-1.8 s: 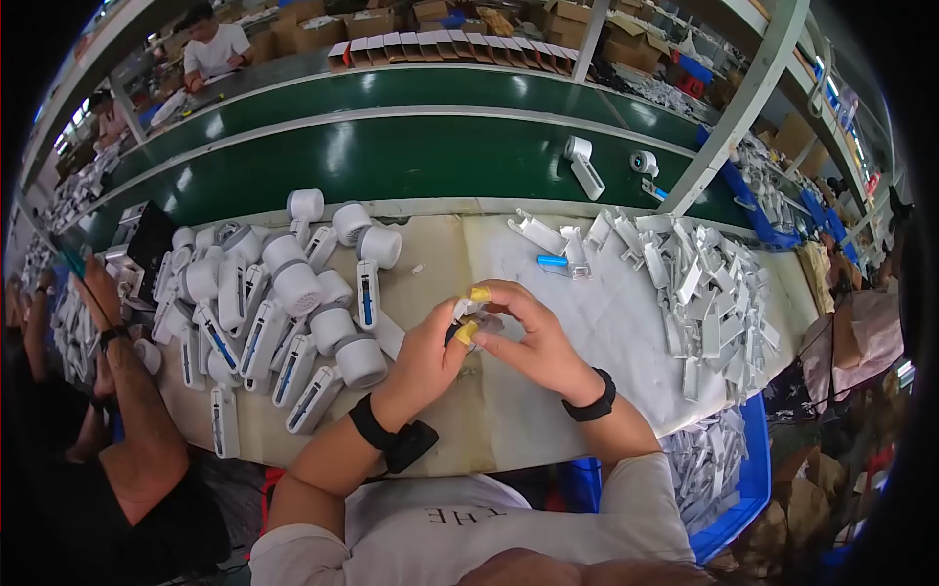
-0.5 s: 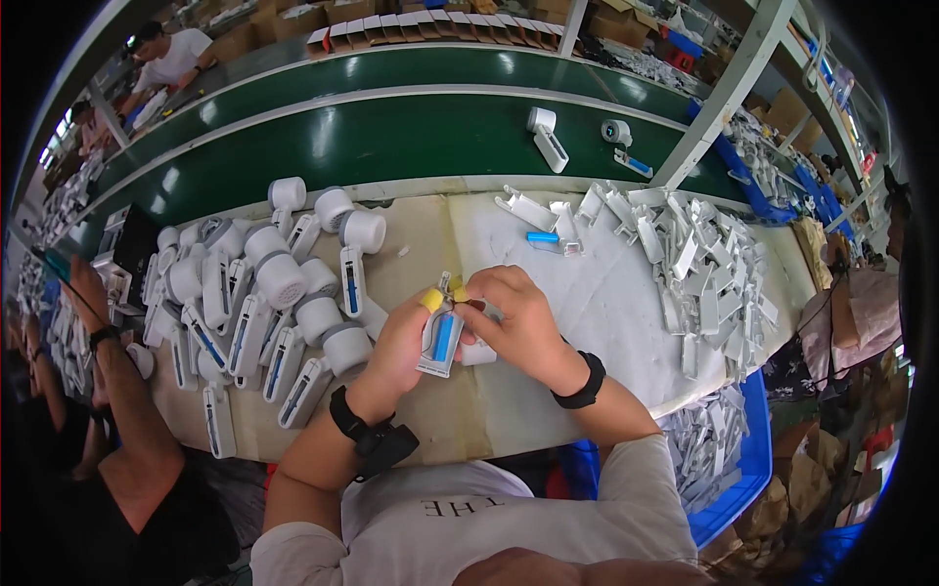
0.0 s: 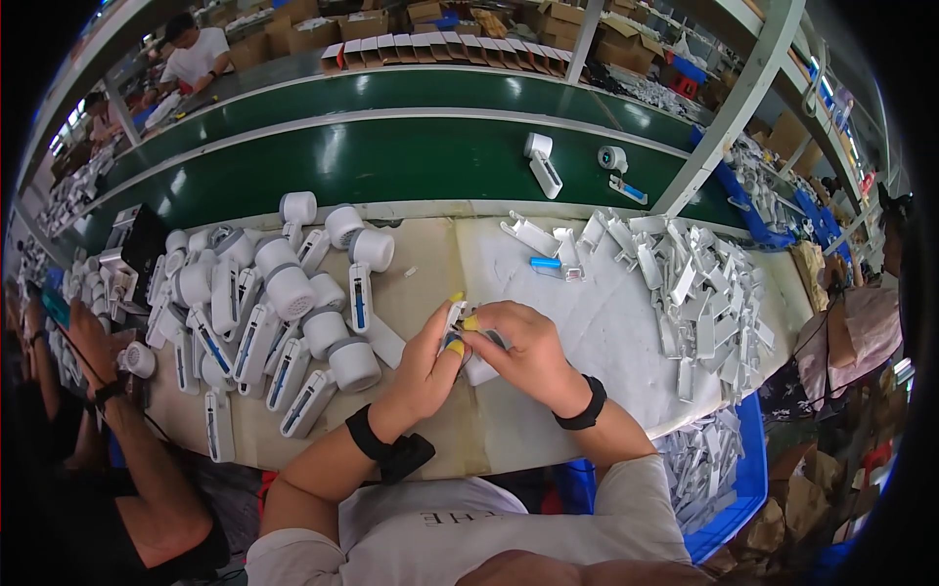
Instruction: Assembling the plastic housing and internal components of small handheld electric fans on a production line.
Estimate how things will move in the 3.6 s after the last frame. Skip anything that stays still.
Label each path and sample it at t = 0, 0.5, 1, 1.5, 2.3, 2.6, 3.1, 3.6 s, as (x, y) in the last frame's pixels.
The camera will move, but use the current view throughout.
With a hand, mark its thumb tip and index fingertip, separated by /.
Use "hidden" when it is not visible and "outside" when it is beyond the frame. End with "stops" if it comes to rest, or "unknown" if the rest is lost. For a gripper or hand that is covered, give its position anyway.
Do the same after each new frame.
white handheld fan with blue battery: (464, 340) (467, 341) (454, 355) (483, 318) (484, 317) (488, 331) (488, 340) (493, 348)
left hand: (457, 346)/(454, 305) (462, 353)/(457, 311) (442, 317)/(473, 318) (426, 316)/(444, 306) (453, 329)/(456, 324) (458, 350)/(451, 331) (462, 375)/(458, 349) (475, 377)/(477, 370)
right hand: (472, 338)/(480, 323) (474, 343)/(480, 329) (491, 347)/(489, 278) (507, 336)/(503, 284) (509, 333)/(506, 282) (510, 358)/(500, 298) (497, 359)/(483, 305) (502, 358)/(488, 313)

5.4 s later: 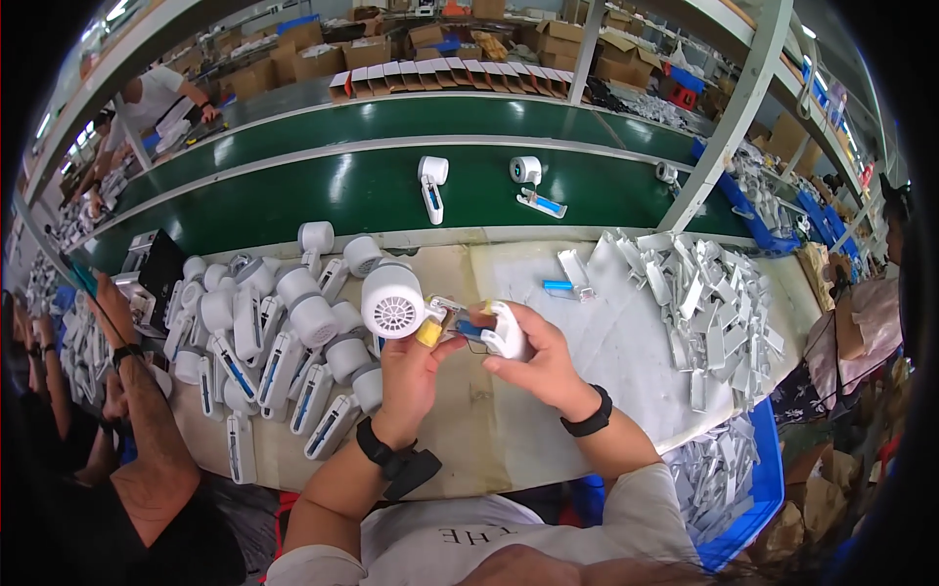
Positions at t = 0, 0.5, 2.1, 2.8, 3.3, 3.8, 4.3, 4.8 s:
white handheld fan with blue battery: (411, 308) (425, 323) (424, 343) (409, 352) (399, 338) (388, 268) (198, 280) hidden
white handheld fan with blue battery: (531, 185) (531, 185) (531, 185) (531, 185) (531, 185) (531, 185) (431, 182) (429, 181)
white plastic handle cover: (505, 331) (479, 353) (468, 349) (459, 355) (459, 359) hidden hidden hidden
left hand: (434, 328)/(436, 304) (448, 341)/(443, 311) (449, 358)/(441, 329) (446, 356)/(436, 321) (431, 353)/(432, 320) (378, 314)/(365, 279) (189, 287)/(185, 286) (271, 227)/(264, 219)
right hand: (481, 370)/(483, 310) (472, 375)/(473, 325) (476, 366)/(486, 308) (472, 371)/(484, 314) (465, 399)/(470, 371) (454, 385)/(450, 366) (464, 217)/(471, 211) (447, 219)/(463, 205)

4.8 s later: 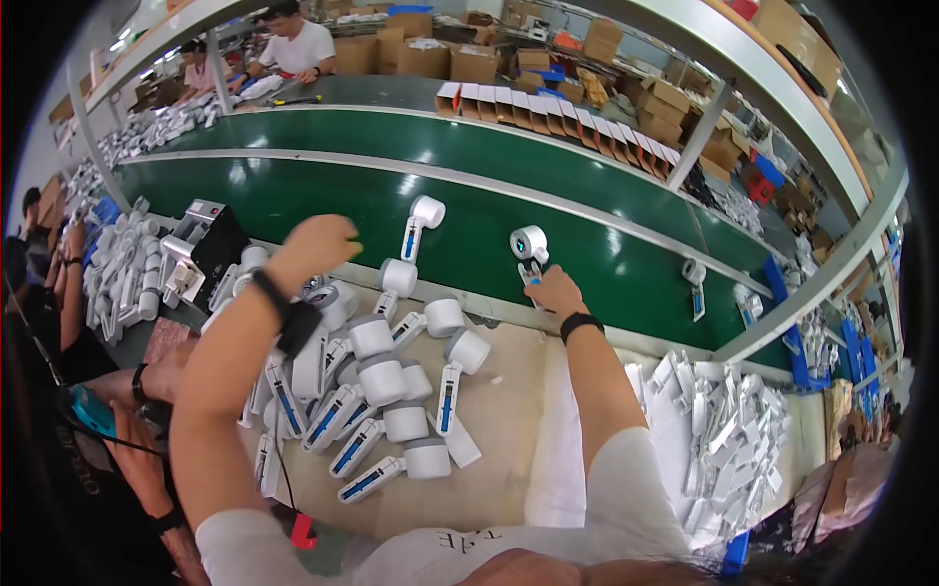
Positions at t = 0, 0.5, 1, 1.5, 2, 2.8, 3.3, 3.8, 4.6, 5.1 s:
white handheld fan with blue battery: (530, 256) (568, 332) (578, 383) (549, 372) (531, 460) (575, 439) (556, 457) (546, 421) (510, 383) (505, 395)
white handheld fan with closed handle: (421, 224) (411, 216) (266, 264) hidden hidden hidden hidden hidden hidden hidden
white plastic handle cover: (635, 389) (635, 389) (635, 389) (635, 389) (635, 389) (635, 389) (635, 389) (634, 390) (586, 440) (556, 454)
left hand: (353, 250)/(347, 236) (403, 215)/(397, 203) (248, 271)/(246, 256) (494, 367)/(502, 375) (554, 424)/(569, 426) (542, 452)/(541, 438) (533, 481)/(533, 459) (555, 430)/(561, 442) (535, 407)/(544, 390) (536, 424)/(542, 402)
right hand: (530, 290)/(548, 279) (581, 336)/(564, 336) (601, 393)/(580, 396) (547, 414)/(563, 367) (572, 491)/(588, 403) (591, 452)/(606, 421) (583, 474)/(575, 430) (654, 384)/(647, 366) (574, 458)/(591, 422) (553, 458)/(568, 432)

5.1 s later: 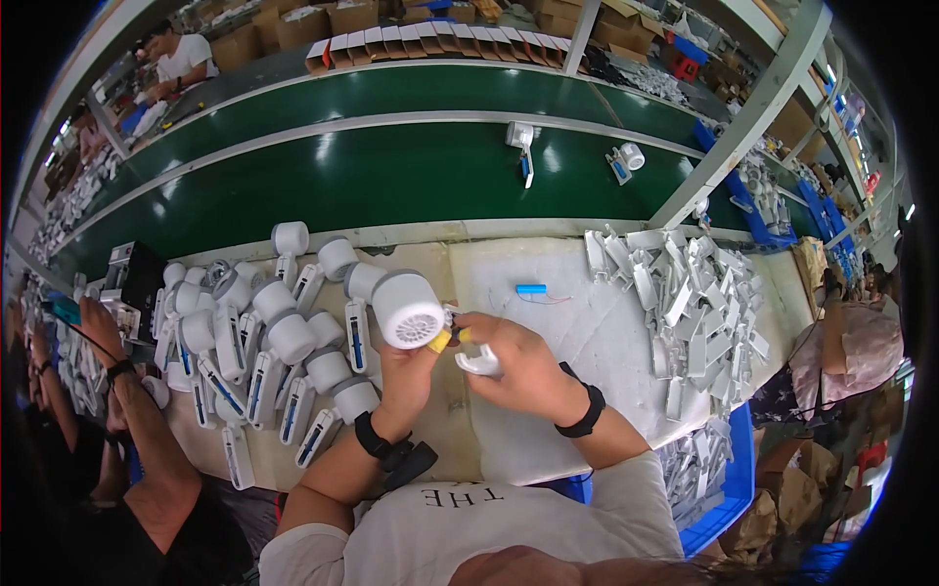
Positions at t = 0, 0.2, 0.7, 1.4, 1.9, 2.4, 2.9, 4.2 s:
white handheld fan with blue battery: (415, 314) (422, 314) (420, 324) (433, 313) (132, 277) hidden hidden hidden
white handheld fan with blue battery: (522, 149) (522, 149) (522, 149) (522, 149) (522, 149) (473, 148) (482, 285) (495, 366)
white plastic handle cover: (477, 359) (495, 328) (457, 330) (479, 356) hidden hidden hidden hidden
left hand: (442, 333)/(443, 308) (453, 340)/(455, 317) (455, 343)/(448, 316) (457, 335)/(456, 302) (142, 300)/(131, 288) (161, 290)/(151, 262) (464, 265)/(472, 255) (464, 367)/(465, 357)
right hand: (474, 363)/(469, 331) (481, 356)/(478, 298) (456, 362)/(449, 281) (482, 380)/(507, 362) (488, 263)/(491, 255) (470, 167)/(479, 167) (467, 320)/(473, 292) (526, 359)/(522, 315)

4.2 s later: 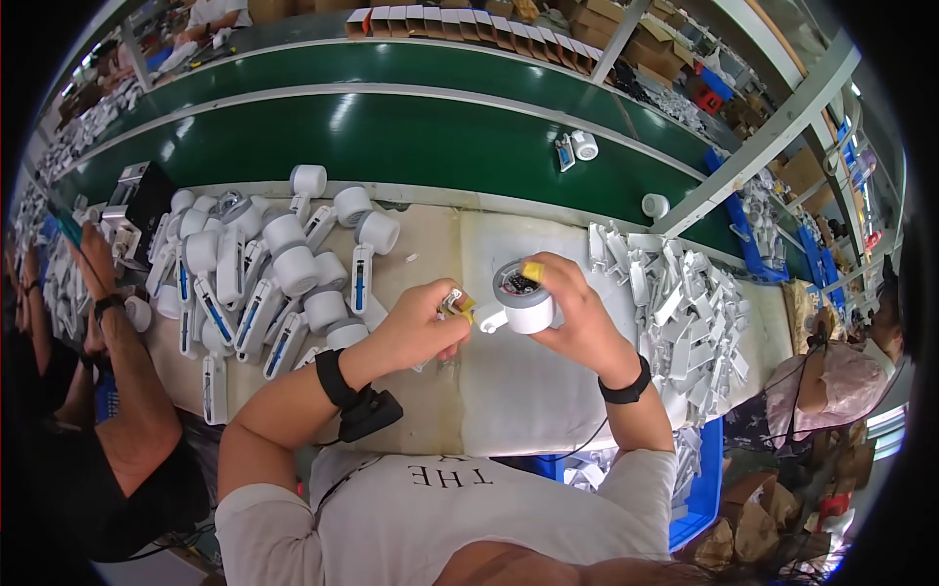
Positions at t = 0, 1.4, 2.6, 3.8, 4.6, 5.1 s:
white handheld fan with blue battery: (506, 305) (476, 302) (427, 273) (149, 233) hidden hidden
white handheld fan with blue battery: (577, 148) (577, 148) (577, 148) (504, 127) (464, 242) (499, 310)
white plastic handle cover: hidden (639, 284) (462, 291) hidden hidden hidden
left hand: (464, 321)/(466, 313) (437, 318)/(454, 315) (445, 290)/(440, 265) (138, 258)/(135, 246) (415, 218)/(454, 243) (466, 333)/(467, 318)
right hand: (524, 323)/(529, 274) (650, 282)/(655, 291) (481, 320)/(484, 275) (517, 151)/(520, 130) (498, 242)/(488, 190) (534, 315)/(521, 267)

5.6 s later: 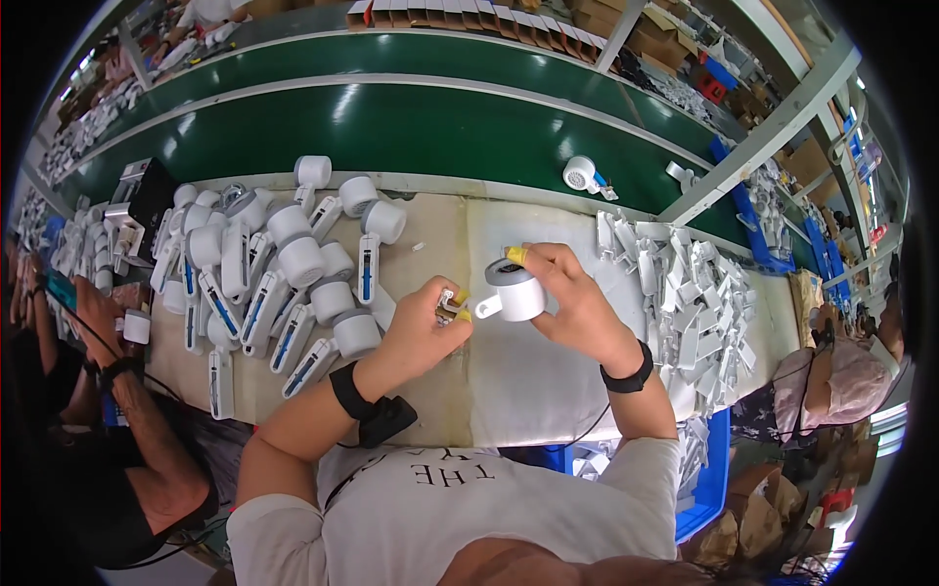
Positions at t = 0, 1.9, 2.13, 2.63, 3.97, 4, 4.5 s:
white handheld fan with blue battery: (502, 297) (495, 263) (471, 252) (424, 262) (139, 200) (146, 213) hidden
white handheld fan with blue battery: (585, 176) (585, 176) (585, 176) (585, 176) (492, 153) (489, 155) (509, 146)
white plastic handle cover: hidden (672, 285) (557, 270) (455, 287) hidden hidden hidden
left hand: (463, 318)/(460, 303) (469, 281)/(487, 276) (459, 279)/(472, 266) (432, 282)/(436, 258) (144, 224)/(138, 217) (141, 235)/(138, 231) (292, 189)/(302, 152)
right hand: (534, 310)/(518, 259) (670, 270)/(687, 268) (573, 294)/(590, 252) (474, 317)/(477, 279) (491, 176)/(499, 146) (494, 165)/(502, 131) (515, 139)/(513, 114)

